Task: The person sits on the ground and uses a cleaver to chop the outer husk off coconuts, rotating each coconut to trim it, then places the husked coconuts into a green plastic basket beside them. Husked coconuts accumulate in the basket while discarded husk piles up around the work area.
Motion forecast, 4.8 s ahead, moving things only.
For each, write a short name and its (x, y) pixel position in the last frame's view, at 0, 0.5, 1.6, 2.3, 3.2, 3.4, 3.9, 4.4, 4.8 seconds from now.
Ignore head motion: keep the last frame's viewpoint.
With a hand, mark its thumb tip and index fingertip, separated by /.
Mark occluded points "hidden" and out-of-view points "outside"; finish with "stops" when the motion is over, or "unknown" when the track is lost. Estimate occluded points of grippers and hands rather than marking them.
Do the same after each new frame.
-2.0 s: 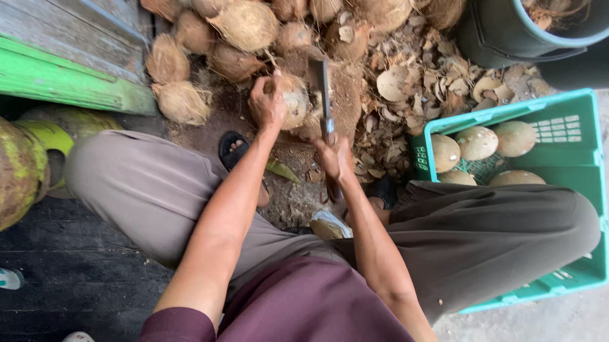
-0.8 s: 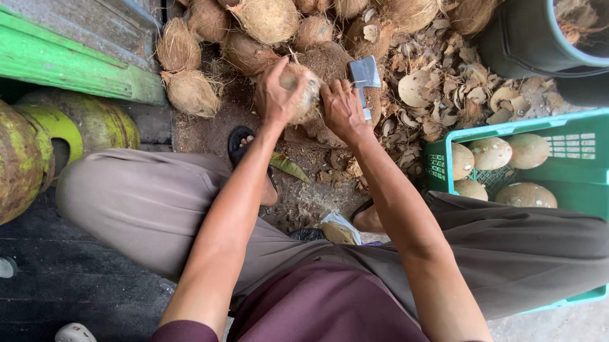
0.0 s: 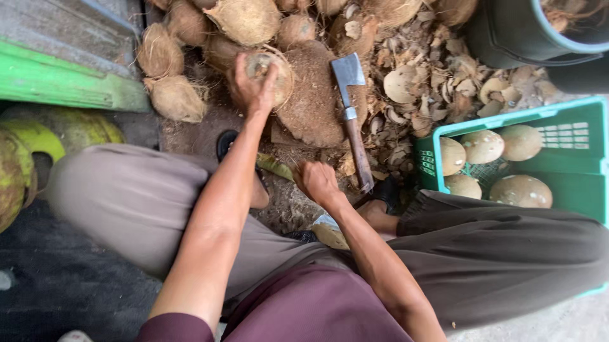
coconut with trimmed husk: (265, 78) (277, 83) (283, 88) (289, 91) (295, 96) stops
wooden-handled cleaver: (350, 113) (350, 113) (350, 113) (350, 113) (364, 117) (329, 132) (341, 135) (334, 133) (346, 120)
left hand: (278, 66)/(246, 52) (286, 75)/(266, 66) (292, 68)/(277, 58) (304, 82)/(280, 62) (280, 72)/(276, 70) (280, 75)/(277, 69) (283, 82)/(275, 74) (278, 83)/(273, 77) (313, 115)/(302, 73)
right hand: (307, 151)/(315, 152) (300, 108)/(307, 67) (295, 168)/(302, 167) outside (348, 128)/(356, 132) (323, 141)/(329, 144) (331, 140)/(337, 143) (322, 139)/(329, 152) (335, 124)/(341, 133)

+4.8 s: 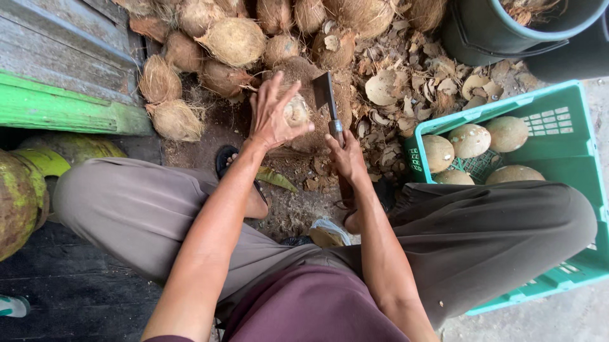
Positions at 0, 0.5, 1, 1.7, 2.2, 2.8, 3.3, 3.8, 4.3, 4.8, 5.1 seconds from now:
coconut with trimmed husk: (289, 114) (293, 110) (292, 101) (295, 102) (298, 104) (300, 103) (299, 105) (291, 103) (298, 110) (300, 111) (293, 107)
wooden-handled cleaver: (337, 127) (352, 114) (327, 134) (335, 128) (350, 124) (331, 135) (332, 129) (334, 135) (332, 139) stops
left hand: (306, 127)/(293, 88) (297, 85)/(287, 73) (278, 76)/(279, 90) (282, 75)/(283, 89) (285, 77)/(285, 88) (288, 73)/(288, 87) (294, 79)/(292, 92) (291, 81)/(290, 92) (292, 84)/(290, 91) (297, 85)/(293, 91) (282, 84)/(284, 94)
right hand: (327, 133)/(335, 141) (340, 122)/(344, 127) (315, 141)/(323, 157) (326, 138)/(332, 153) (332, 138)/(336, 149) (320, 135)/(325, 149) (323, 142)/(328, 153) (323, 144)/(334, 157) (327, 146)/(332, 157) (325, 147)/(324, 154) (322, 149)/(330, 160)

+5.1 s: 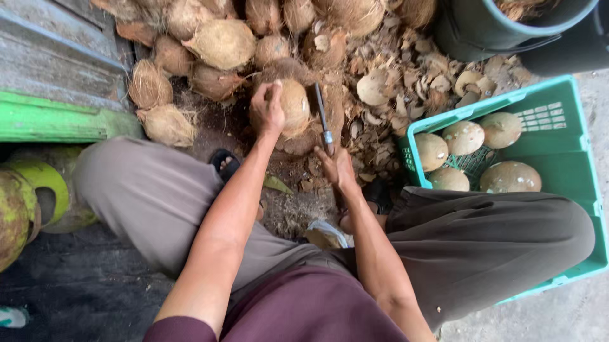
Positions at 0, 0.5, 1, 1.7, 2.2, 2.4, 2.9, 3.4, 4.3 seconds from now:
wooden-handled cleaver: (327, 138) (351, 124) (320, 147) (326, 139) (334, 127) (375, 112) (340, 123) (326, 124) (342, 126)
left hand: (275, 83)/(278, 94) (288, 97)/(264, 87) (274, 82)/(272, 93) (284, 80)/(279, 90) (280, 72)/(284, 73) (285, 68)/(290, 88) (285, 77)/(289, 95) (285, 76)/(292, 81) (286, 87)/(287, 91)
right hand: (317, 147)/(326, 159) (341, 136)/(344, 137) (311, 154)/(319, 164) (316, 147)/(325, 152) (322, 134)/(325, 149) (347, 126)/(345, 137) (325, 129)/(329, 142) (311, 135)/(319, 147) (323, 135)/(324, 147)

